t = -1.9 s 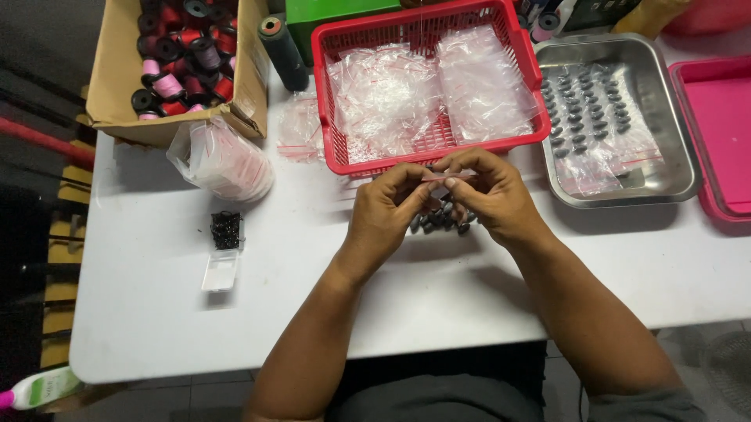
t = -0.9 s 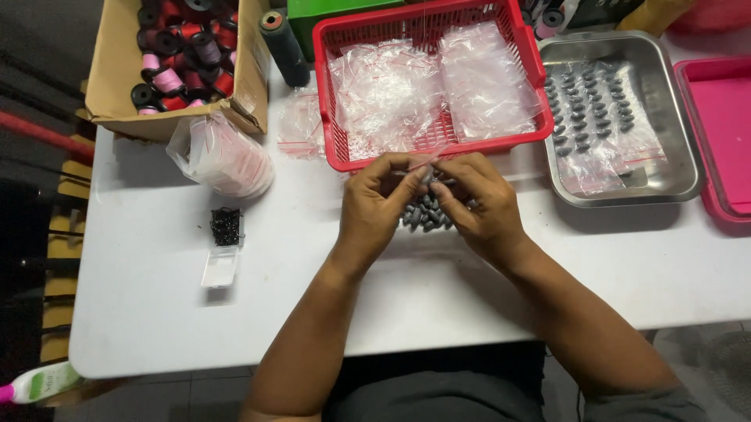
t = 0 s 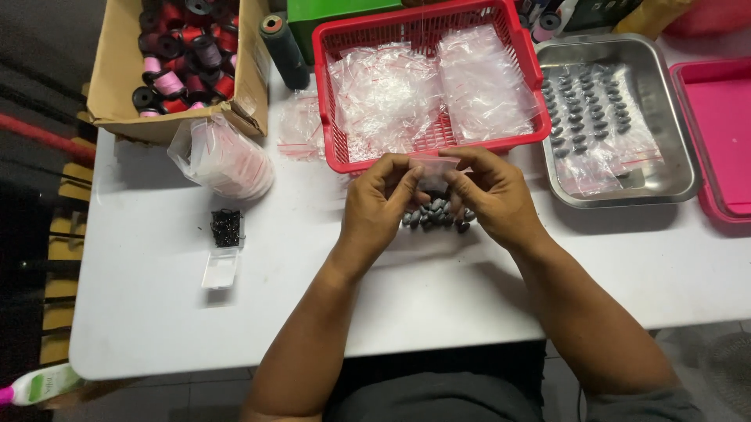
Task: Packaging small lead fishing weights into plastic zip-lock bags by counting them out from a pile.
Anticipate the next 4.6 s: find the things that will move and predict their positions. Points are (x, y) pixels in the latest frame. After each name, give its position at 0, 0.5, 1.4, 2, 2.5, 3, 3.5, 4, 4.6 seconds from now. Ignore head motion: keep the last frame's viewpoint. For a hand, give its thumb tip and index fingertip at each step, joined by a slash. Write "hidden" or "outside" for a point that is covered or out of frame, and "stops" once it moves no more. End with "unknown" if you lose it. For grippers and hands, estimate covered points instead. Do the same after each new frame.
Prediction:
small clear zip-lock bag with a lead weight: (433, 172) (436, 172) (434, 174) (437, 184) (442, 186) stops
left hand: (418, 171)/(423, 171) (430, 173)/(430, 165) (423, 172)/(430, 171) (431, 181)/(434, 177) (440, 181)/(443, 177) (440, 181)/(440, 178) (441, 181)/(437, 181) stops
right hand: (446, 173)/(441, 157) (455, 167)/(446, 163) (445, 174)/(442, 166) (435, 183)/(435, 170) (439, 186)/(441, 178) (447, 182)/(452, 178) stops

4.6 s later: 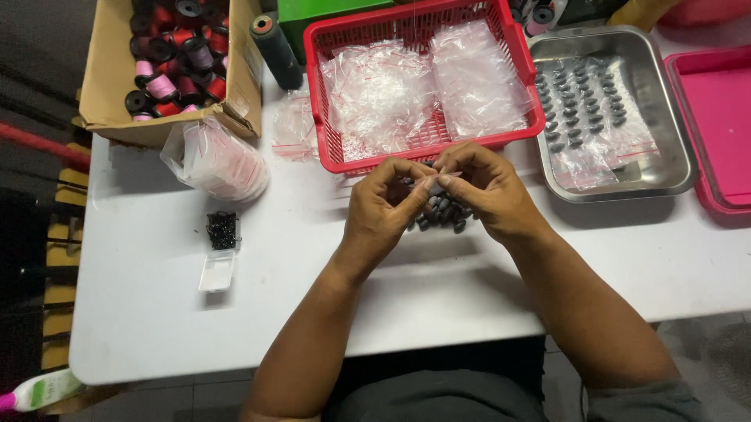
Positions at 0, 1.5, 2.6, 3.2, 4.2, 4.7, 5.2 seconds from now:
small clear zip-lock bag with a lead weight: (437, 184) (447, 176) (452, 173) (471, 203) (638, 157) (607, 163) (607, 164)
left hand: (434, 183)/(428, 180) (449, 198)/(450, 189) (445, 201)/(443, 189) (454, 212)/(459, 195) stops
right hand: (438, 178)/(445, 173) (467, 161)/(463, 154) (448, 178)/(452, 176) (467, 211)/(462, 197) (633, 156)/(626, 157) (609, 164)/(599, 157) (610, 162)/(598, 151)

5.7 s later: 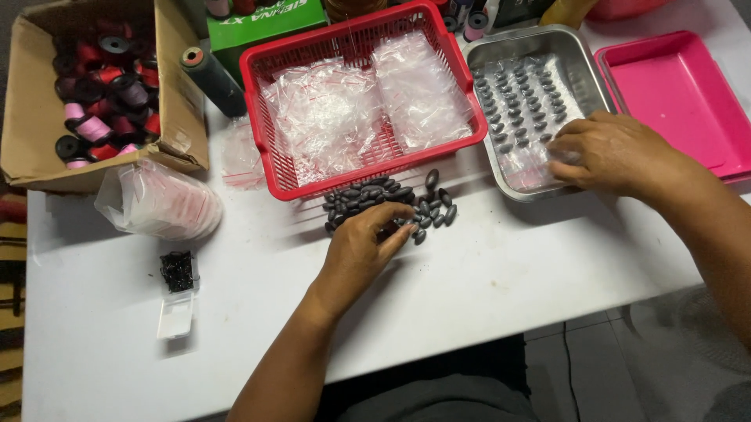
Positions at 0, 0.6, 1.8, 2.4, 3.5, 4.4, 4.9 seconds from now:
small clear zip-lock bag: hidden hidden hidden hidden (325, 93) (390, 192) (393, 197)
left hand: (414, 231)/(412, 213) (418, 232)/(415, 215) (397, 217)/(398, 205) (392, 213)/(393, 202) (377, 205)/(378, 194) (377, 198)/(377, 189) (383, 196)/(386, 191)
right hand: (549, 165)/(554, 156) (541, 143)/(548, 144) (520, 98)/(511, 88) (347, 71)/(346, 72) (310, 86)/(320, 80) (398, 171)/(403, 181) (399, 173)/(403, 180)

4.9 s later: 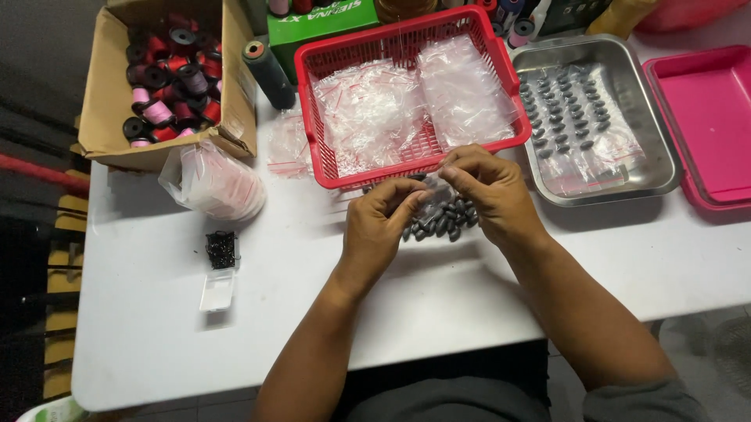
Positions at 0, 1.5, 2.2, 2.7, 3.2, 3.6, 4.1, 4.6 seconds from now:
small clear zip-lock bag: (435, 192) (420, 179) (440, 155) (455, 149) (445, 160) (442, 163) (436, 186) (431, 175)
left hand: (427, 191)/(429, 186) (388, 172)/(398, 171) (369, 168)/(386, 166) stops
right hand: (442, 170)/(444, 177) (445, 170)/(437, 178) (462, 159)/(444, 174) (454, 173)/(448, 142) (448, 168)/(438, 168) (451, 173)/(435, 173) (445, 182)/(430, 194) (439, 195)/(426, 175)

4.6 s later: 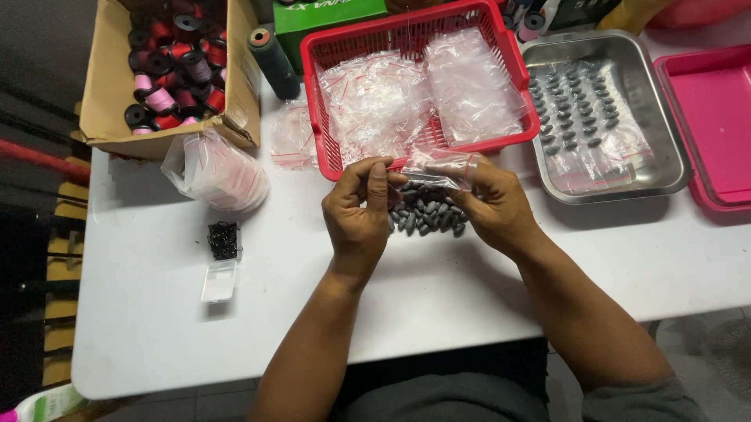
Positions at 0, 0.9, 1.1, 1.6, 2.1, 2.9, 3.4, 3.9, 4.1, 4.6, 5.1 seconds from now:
small clear zip-lock bag: (438, 170) (445, 177) (438, 176) (425, 174) (429, 198) (388, 183) (365, 178) (370, 178) (370, 178) (377, 179) (394, 186)
left hand: (379, 165)/(392, 164) (373, 168)/(378, 154) (411, 179)/(401, 153) (396, 171)/(397, 169) (451, 206)/(435, 164) (422, 187)/(391, 151) (400, 178)/(366, 142) (404, 177)/(371, 142) (406, 179)/(372, 142) (412, 180)/(380, 141) (427, 194)/(397, 155)
right hand: (445, 190)/(432, 170) (454, 180)/(430, 171) (448, 181)/(428, 180) (446, 179)/(430, 182) (426, 197)/(427, 217) (520, 143)/(472, 161) (479, 176)/(475, 175) (488, 197)/(484, 188) (483, 201)/(476, 187) (477, 195)/(469, 187) (473, 188)/(475, 185)

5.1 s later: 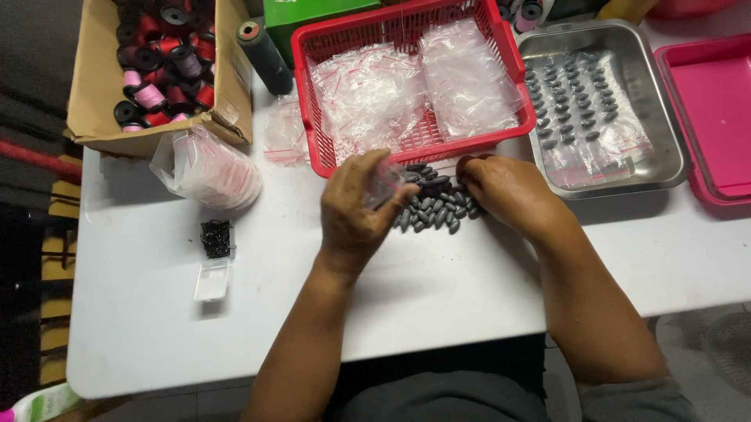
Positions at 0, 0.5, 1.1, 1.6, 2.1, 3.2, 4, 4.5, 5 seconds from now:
small clear zip-lock bag: (384, 183) (494, 271) (466, 259) (424, 222) (384, 185) (391, 186) (395, 192) (421, 189) (410, 172)
oval gray lead fishing weight: hidden hidden (455, 181) (447, 185) (438, 184) (414, 161) (421, 188) (424, 205) (417, 188)
left hand: (418, 190)/(387, 151) (516, 288)/(511, 256) (488, 271)/(477, 252) (450, 229)/(433, 207) (411, 186)/(389, 173) (415, 193)/(391, 166) (414, 200)/(400, 171) (430, 212)/(426, 181) (409, 183)/(413, 174)
right hand: (467, 183)/(469, 180) (467, 176)/(473, 168) (457, 179)/(456, 171) (444, 185)/(445, 178) (437, 185)/(438, 181) (416, 160)/(422, 147) (397, 204)/(395, 191) (436, 183)/(434, 178) (417, 183)/(415, 171)

